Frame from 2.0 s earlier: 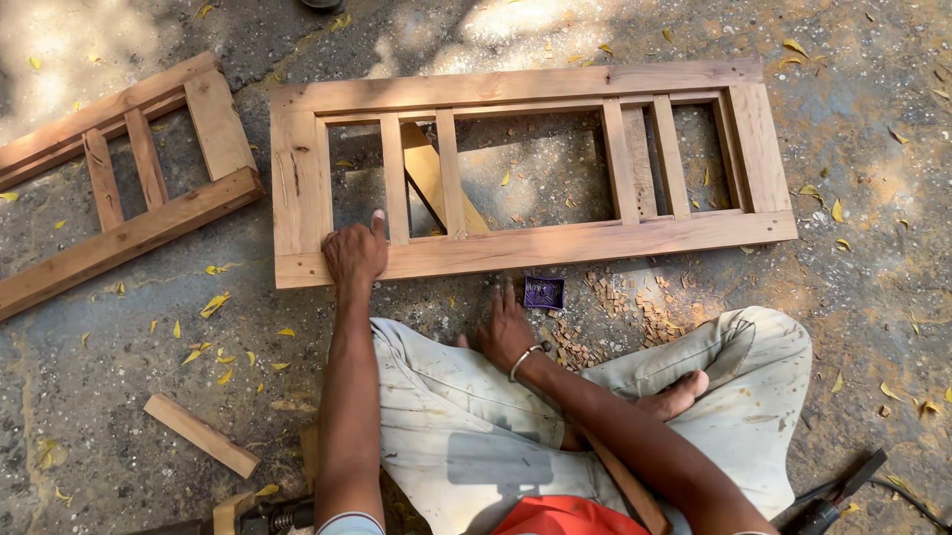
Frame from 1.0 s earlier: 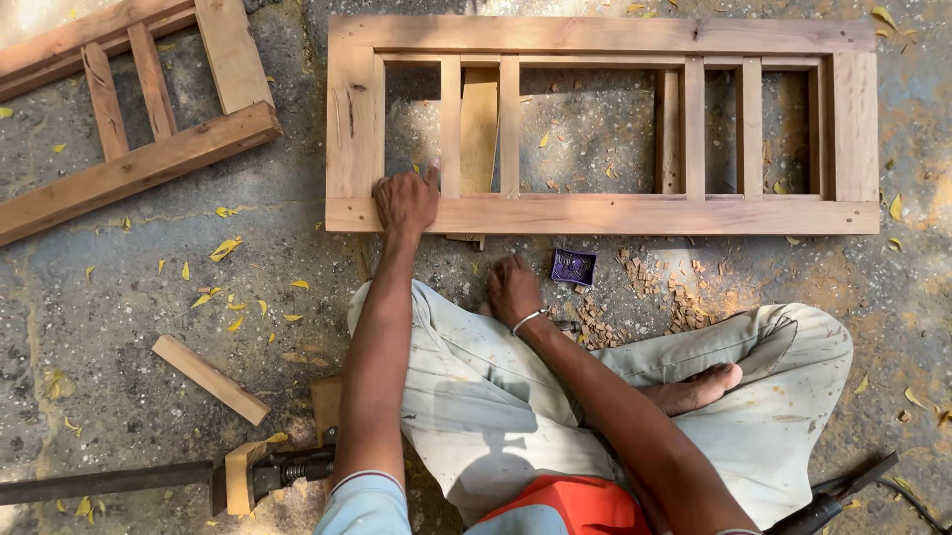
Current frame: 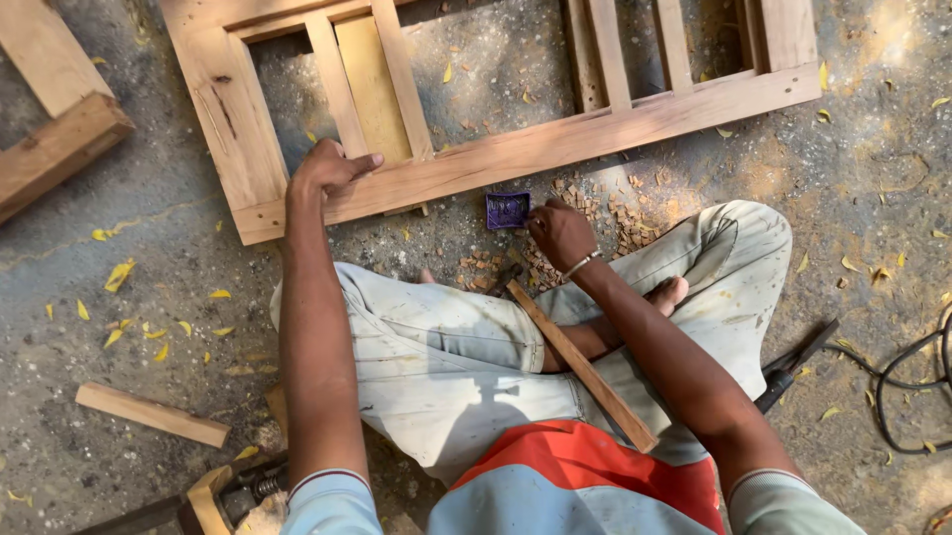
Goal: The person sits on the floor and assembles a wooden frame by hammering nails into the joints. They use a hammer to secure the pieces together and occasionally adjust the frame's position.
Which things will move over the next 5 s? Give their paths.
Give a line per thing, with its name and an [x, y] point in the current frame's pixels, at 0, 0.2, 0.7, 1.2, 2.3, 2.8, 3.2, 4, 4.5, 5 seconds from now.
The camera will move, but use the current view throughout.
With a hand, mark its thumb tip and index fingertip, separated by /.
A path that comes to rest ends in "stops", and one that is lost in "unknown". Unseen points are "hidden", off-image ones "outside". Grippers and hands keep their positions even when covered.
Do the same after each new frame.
wooden frame with four crossbars: [498, 67] [504, 72] [513, 59] [521, 88] stops
wooden-handled hammer: [571, 354] [571, 354] [571, 354] [571, 354] [572, 353] [572, 356] [565, 355] [451, 208] [455, 210] [448, 205]
small metal nail: hidden hidden hidden [495, 220] [366, 178] [368, 179] [371, 181] [385, 172] stops
left hand: [388, 159]/[358, 174] [395, 164]/[375, 171] [377, 143]/[355, 170] [491, 231]/[479, 205] [372, 176]/[370, 172] [371, 180]/[371, 181] [375, 182]/[377, 180] [378, 176]/[379, 175] stops
right hand: [528, 218]/[534, 219] [514, 212]/[527, 219] [515, 207]/[528, 207] [506, 200]/[500, 203] [574, 386]/[590, 383] [572, 377]/[582, 381] [567, 379]/[574, 375] [499, 262]/[505, 243] stops

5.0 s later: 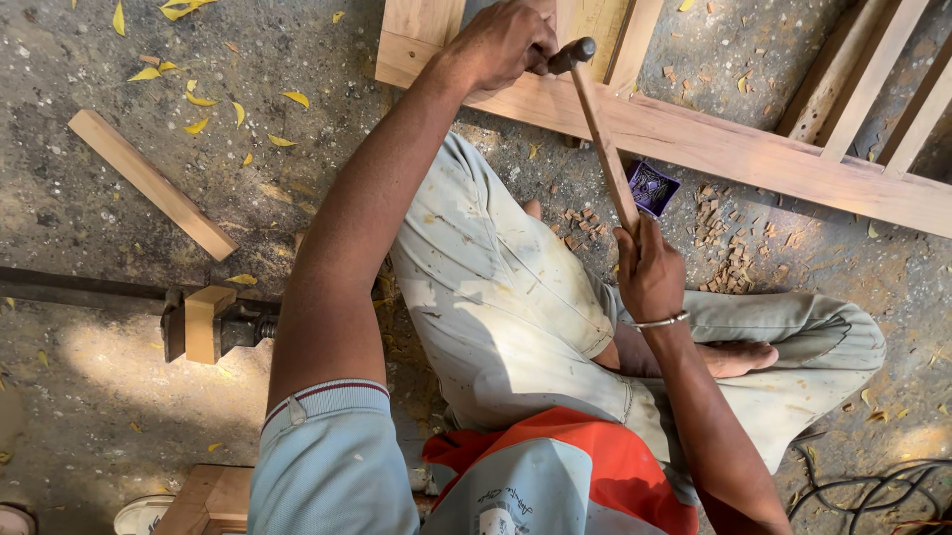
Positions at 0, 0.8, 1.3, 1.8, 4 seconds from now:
wooden-handled hammer: [605, 146] [617, 142] [608, 140] [630, 109] [610, 125]
left hand: [545, 66]/[551, 63] [544, 62]/[546, 64] [546, 64]/[551, 61] [533, 22]/[558, 9] [524, 33]/[528, 33]
right hand: [619, 231]/[635, 219] [624, 229]/[641, 217] [627, 226]/[644, 219] [639, 215]/[660, 199] [643, 217]/[664, 207]

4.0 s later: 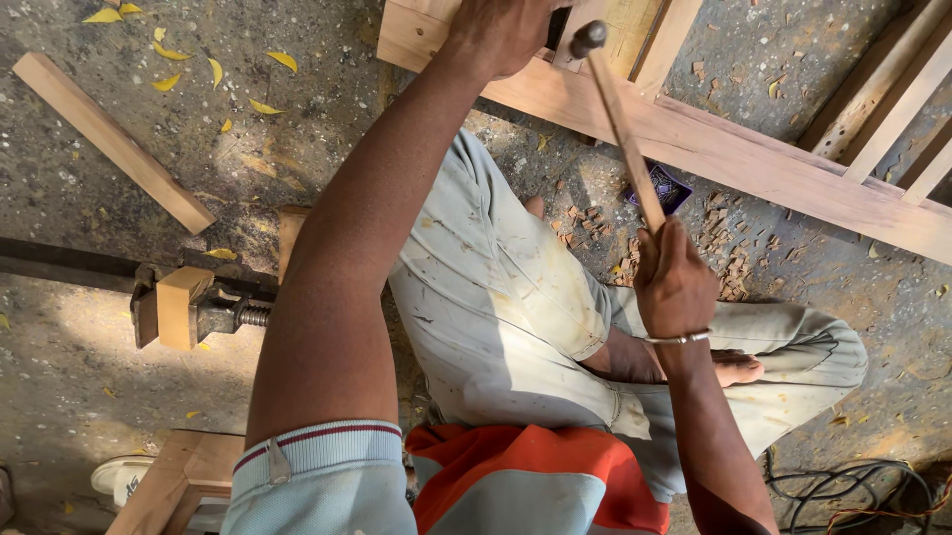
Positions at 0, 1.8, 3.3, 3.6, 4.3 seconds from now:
wooden-handled hammer: [625, 137] [680, 142] [653, 144] [674, 144] [692, 351]
right hand: [645, 233]/[669, 223] [656, 234]/[668, 223] [644, 228]/[663, 216] [660, 243]/[674, 241] [666, 416]/[652, 420]

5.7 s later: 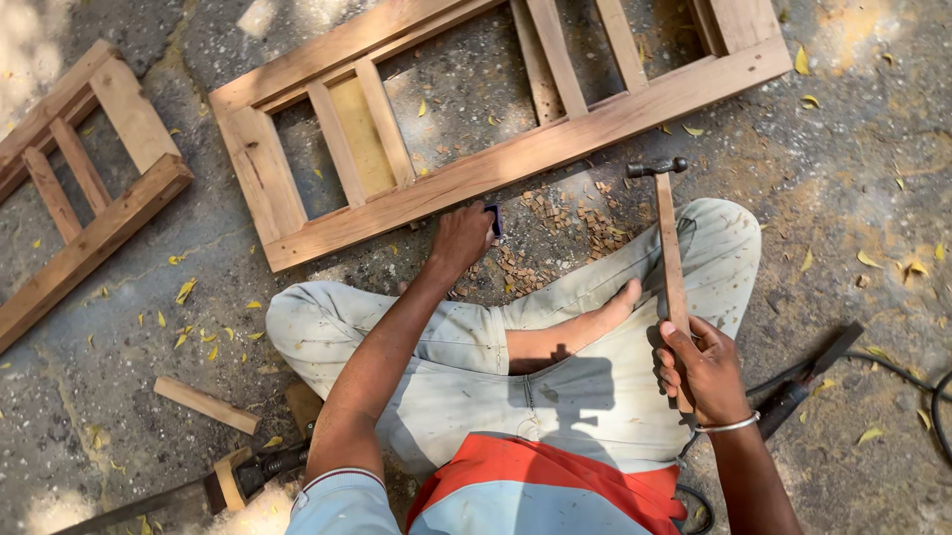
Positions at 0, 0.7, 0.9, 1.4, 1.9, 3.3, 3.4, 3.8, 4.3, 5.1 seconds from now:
wooden frame with four crossbars: [491, 92] [491, 92] [482, 79] [492, 80] [461, 92] [476, 87] stops
wooden-handled hammer: [671, 267] [642, 280] [642, 280] [642, 280] [642, 280] [706, 89] [674, 105] [645, 124] [643, 125] [655, 117]
left hand: [486, 231]/[483, 227] [463, 211]/[457, 210] [460, 211]/[454, 208] [450, 189]/[444, 186] [472, 171]/[465, 157] [551, 128]/[549, 101] [554, 128]/[551, 101] [558, 128]/[551, 102] [559, 124]/[551, 99] [539, 121]/[554, 102]
right hand: [665, 327]/[658, 330] [736, 99]/[752, 113] [792, 26]/[790, 43] [762, 22]/[775, 16] [714, 75]/[725, 66] [708, 150]/[728, 160] [701, 147]/[729, 151] [679, 142]/[714, 145] [684, 150]/[714, 150] [688, 141]/[709, 136]

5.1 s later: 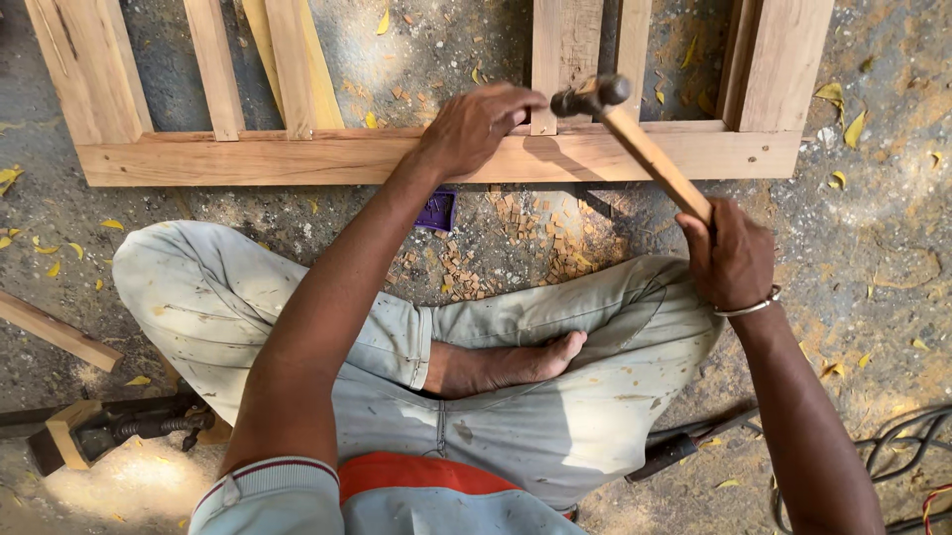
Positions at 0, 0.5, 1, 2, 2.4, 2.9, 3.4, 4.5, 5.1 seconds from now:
wooden-handled hammer: [654, 160] [635, 161] [660, 148] [645, 150] [656, 146] [669, 171] [648, 153] [674, 155] [643, 154]
left hand: [517, 112]/[543, 96] [511, 119]/[542, 102] [512, 124]/[543, 102] [515, 122]/[546, 102] [513, 125]/[544, 103] [517, 123]/[546, 104] [516, 123]/[547, 97] [511, 112]/[550, 77] [507, 110]/[550, 78]
right hand: [678, 214]/[703, 215] [676, 208]/[703, 209] [689, 202]/[710, 204] [683, 204]/[712, 206] [687, 201]/[713, 202] [686, 208]/[713, 205] [685, 203]/[712, 206] [701, 203]/[719, 204] [685, 200]/[716, 205]

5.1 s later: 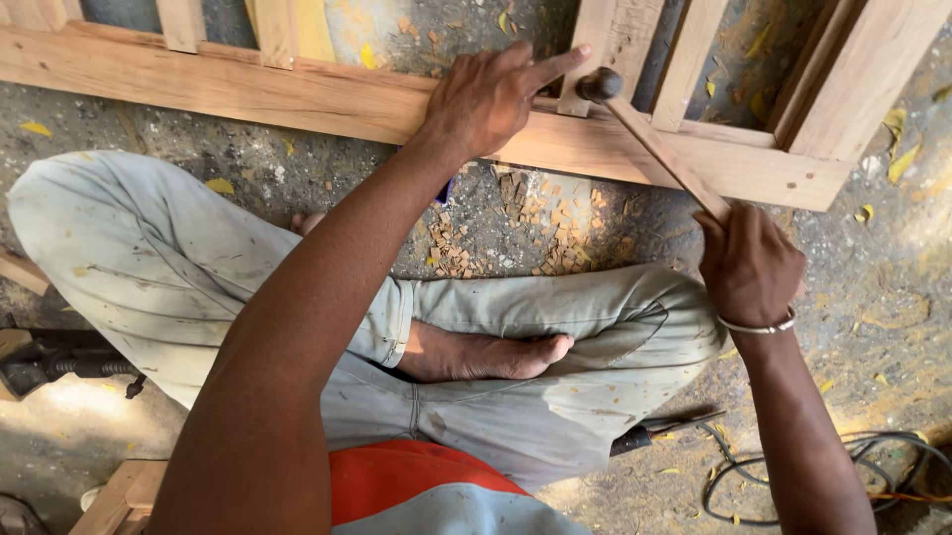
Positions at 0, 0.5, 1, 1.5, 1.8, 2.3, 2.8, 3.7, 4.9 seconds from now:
wooden-handled hammer: [663, 153] [716, 187] [663, 160] [697, 156] [682, 145] [670, 333] [631, 385] [628, 377] [632, 351]
left hand: [525, 77]/[581, 49] [522, 75]/[582, 47] [515, 80]/[583, 49] [522, 71]/[583, 45] [517, 76]/[583, 45] [519, 63]/[545, 30] [409, 193]/[401, 188] [419, 183]/[406, 163] [619, 58]/[619, 50]
right hand: [699, 218]/[728, 229] [721, 223]/[745, 226] [710, 221]/[738, 232] [722, 218]/[750, 223] [713, 215]/[738, 230] [641, 397]/[629, 417] [599, 421]/[595, 444] [596, 412]/[590, 432] [607, 390]/[599, 426]

